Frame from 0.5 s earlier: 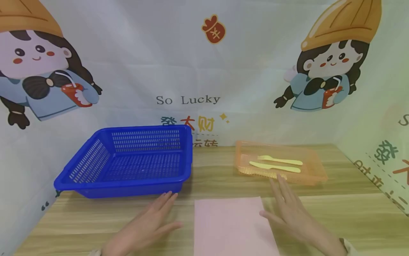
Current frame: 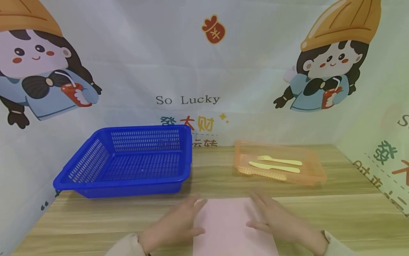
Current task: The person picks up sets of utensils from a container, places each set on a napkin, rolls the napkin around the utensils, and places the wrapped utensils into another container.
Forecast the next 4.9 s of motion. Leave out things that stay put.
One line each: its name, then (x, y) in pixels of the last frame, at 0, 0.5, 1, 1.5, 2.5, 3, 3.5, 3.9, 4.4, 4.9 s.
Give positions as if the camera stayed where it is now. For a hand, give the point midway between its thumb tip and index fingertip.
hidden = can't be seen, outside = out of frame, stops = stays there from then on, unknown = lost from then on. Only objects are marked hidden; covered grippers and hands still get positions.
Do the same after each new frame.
left hand: (200, 209) (212, 230) (215, 235) (214, 231) (211, 223) (215, 230) (214, 231) (212, 227) (219, 213) (230, 175)
right hand: (240, 200) (233, 218) (231, 222) (234, 225) (239, 224) (238, 222) (238, 221) (238, 215) (245, 180) (251, 160)

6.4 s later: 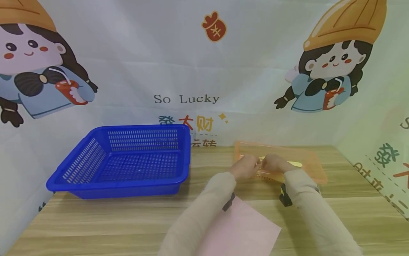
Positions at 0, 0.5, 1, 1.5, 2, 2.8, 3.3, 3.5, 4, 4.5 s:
yellow plastic spoon: (263, 174) (256, 159) (254, 149) (244, 157) (231, 185) (219, 198) (219, 204) stops
left hand: (250, 164) (249, 165) (247, 151) (242, 155) (229, 183) (213, 192) (213, 200) stops
right hand: (255, 165) (248, 160) (244, 146) (236, 148) (224, 174) (213, 200) (217, 213) (218, 214) (214, 210) (214, 208)

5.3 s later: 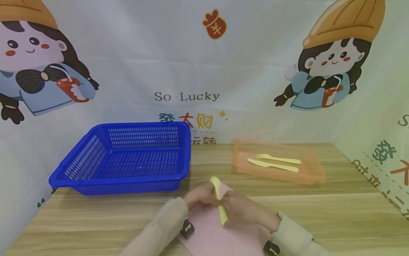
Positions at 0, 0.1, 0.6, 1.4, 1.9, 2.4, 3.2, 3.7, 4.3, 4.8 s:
yellow plastic knife: (273, 165) (273, 165) (273, 165) (273, 165) (273, 165) (273, 165) (267, 162) (264, 151) (252, 147) (238, 157)
left hand: (211, 198) (211, 198) (211, 197) (239, 158) (246, 156) (249, 161) (252, 162) (254, 156) (246, 157) (233, 167)
right hand: (218, 209) (218, 209) (218, 205) (242, 160) (257, 154) (259, 162) unknown

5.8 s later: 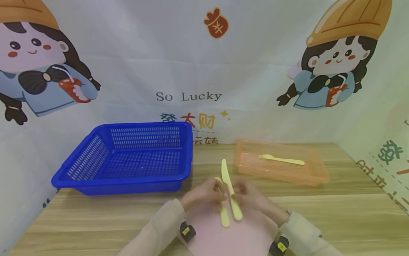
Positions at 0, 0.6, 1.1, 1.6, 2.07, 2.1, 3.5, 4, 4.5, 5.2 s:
yellow plastic knife: (231, 190) (232, 198) (229, 198) (228, 198) (229, 197) (229, 197) (232, 200) stops
left hand: (219, 193) (216, 198) (217, 197) (217, 196) (217, 194) (217, 194) (234, 173) (246, 156) (251, 157) (252, 159)
right hand: (225, 187) (225, 192) (224, 198) (222, 208) (222, 207) (223, 208) (235, 175) (255, 154) (265, 154) (269, 160)

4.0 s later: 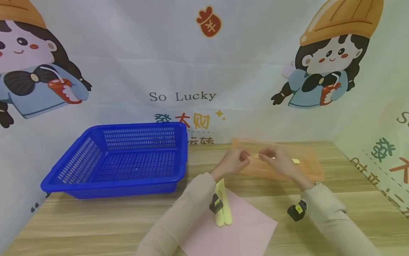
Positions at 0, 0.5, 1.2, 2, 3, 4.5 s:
yellow plastic fork: (294, 161) (294, 161) (275, 160) (272, 155) (246, 146) (230, 182)
left hand: (241, 156) (246, 157) (248, 159) (246, 156) (244, 156) (220, 183)
right hand: (250, 153) (260, 154) (265, 159) (261, 155) (237, 138) (226, 182)

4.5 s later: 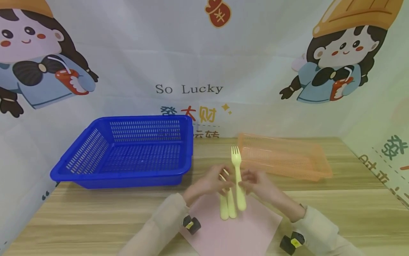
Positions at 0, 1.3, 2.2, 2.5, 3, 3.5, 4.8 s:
yellow plastic spoon: (223, 198) (223, 198) (223, 183) (223, 183) (222, 191) stops
yellow plastic fork: (238, 178) (237, 192) stops
left hand: (226, 178) (221, 202) (221, 206) (221, 206) (216, 204) (192, 224) (200, 233)
right hand: (231, 177) (230, 190) (229, 203) (229, 204) (232, 205) (247, 232) (245, 229)

